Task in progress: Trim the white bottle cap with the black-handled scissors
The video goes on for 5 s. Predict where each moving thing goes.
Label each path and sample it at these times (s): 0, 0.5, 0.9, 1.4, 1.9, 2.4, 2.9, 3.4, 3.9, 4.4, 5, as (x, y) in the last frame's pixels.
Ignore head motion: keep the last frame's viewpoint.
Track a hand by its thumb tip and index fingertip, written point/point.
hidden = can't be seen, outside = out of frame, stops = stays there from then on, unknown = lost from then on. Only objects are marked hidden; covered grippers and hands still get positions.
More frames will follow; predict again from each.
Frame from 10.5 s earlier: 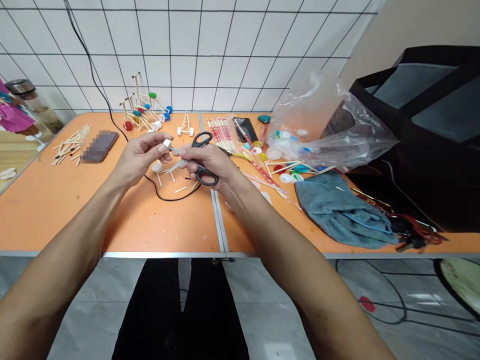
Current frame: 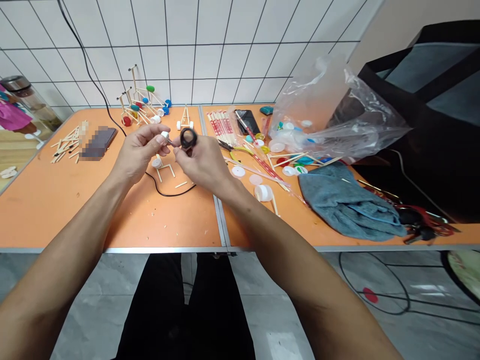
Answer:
white bottle cap with green print: (165, 136) (155, 132) (159, 134) (159, 134) (160, 138) (162, 140) (162, 133) (162, 144) (162, 134) (163, 142) (165, 139)
black-handled scissors: (184, 146) (188, 142) (182, 148) (179, 151) (177, 155) (180, 150) (188, 151) (187, 152) (188, 152) (175, 155) (188, 151)
left hand: (172, 133)/(166, 131) (152, 116)/(162, 126) (157, 114)/(165, 128) (160, 114)/(162, 129) (165, 118)/(161, 137) (170, 124)/(162, 139) (171, 128)/(162, 126) (166, 123)/(166, 139) (170, 134)/(162, 130) (171, 127)/(164, 137) (171, 143)/(168, 132)

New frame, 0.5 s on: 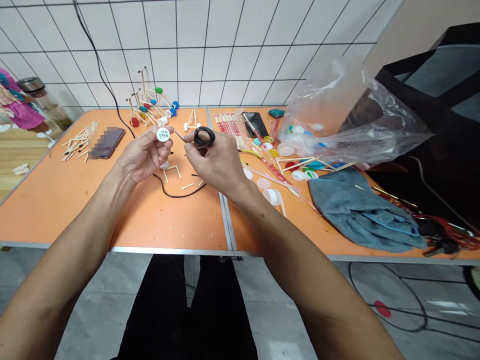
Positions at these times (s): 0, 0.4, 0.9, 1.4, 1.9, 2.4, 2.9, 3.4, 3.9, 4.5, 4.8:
white bottle cap with green print: (163, 134) (166, 135) (167, 136) (167, 140) (170, 142) (170, 135) (170, 145) (170, 136) (170, 144) (173, 141) (171, 144)
black-handled scissors: (195, 144) (189, 150) (186, 153) (184, 157) (187, 152) (195, 154) (194, 154) (195, 155) (182, 157) (195, 153) (194, 154)
left hand: (161, 118)/(170, 128) (165, 116)/(173, 130) (168, 116)/(170, 131) (173, 120)/(169, 139) (178, 126)/(169, 141) (179, 130)/(170, 128) (175, 125)/(173, 141) (179, 136)/(170, 132) (179, 129)/(172, 139) (179, 145)/(176, 134) (178, 142)/(174, 140)
right hand: (185, 142)/(180, 146) (183, 149)/(177, 152) (180, 149)/(177, 153) (184, 149)/(178, 153) (182, 151)/(178, 157) (179, 142)/(181, 146) (174, 155)/(178, 154) (178, 145)/(177, 144) (183, 154)/(176, 159) (176, 152)/(180, 152) (173, 156)/(179, 155)

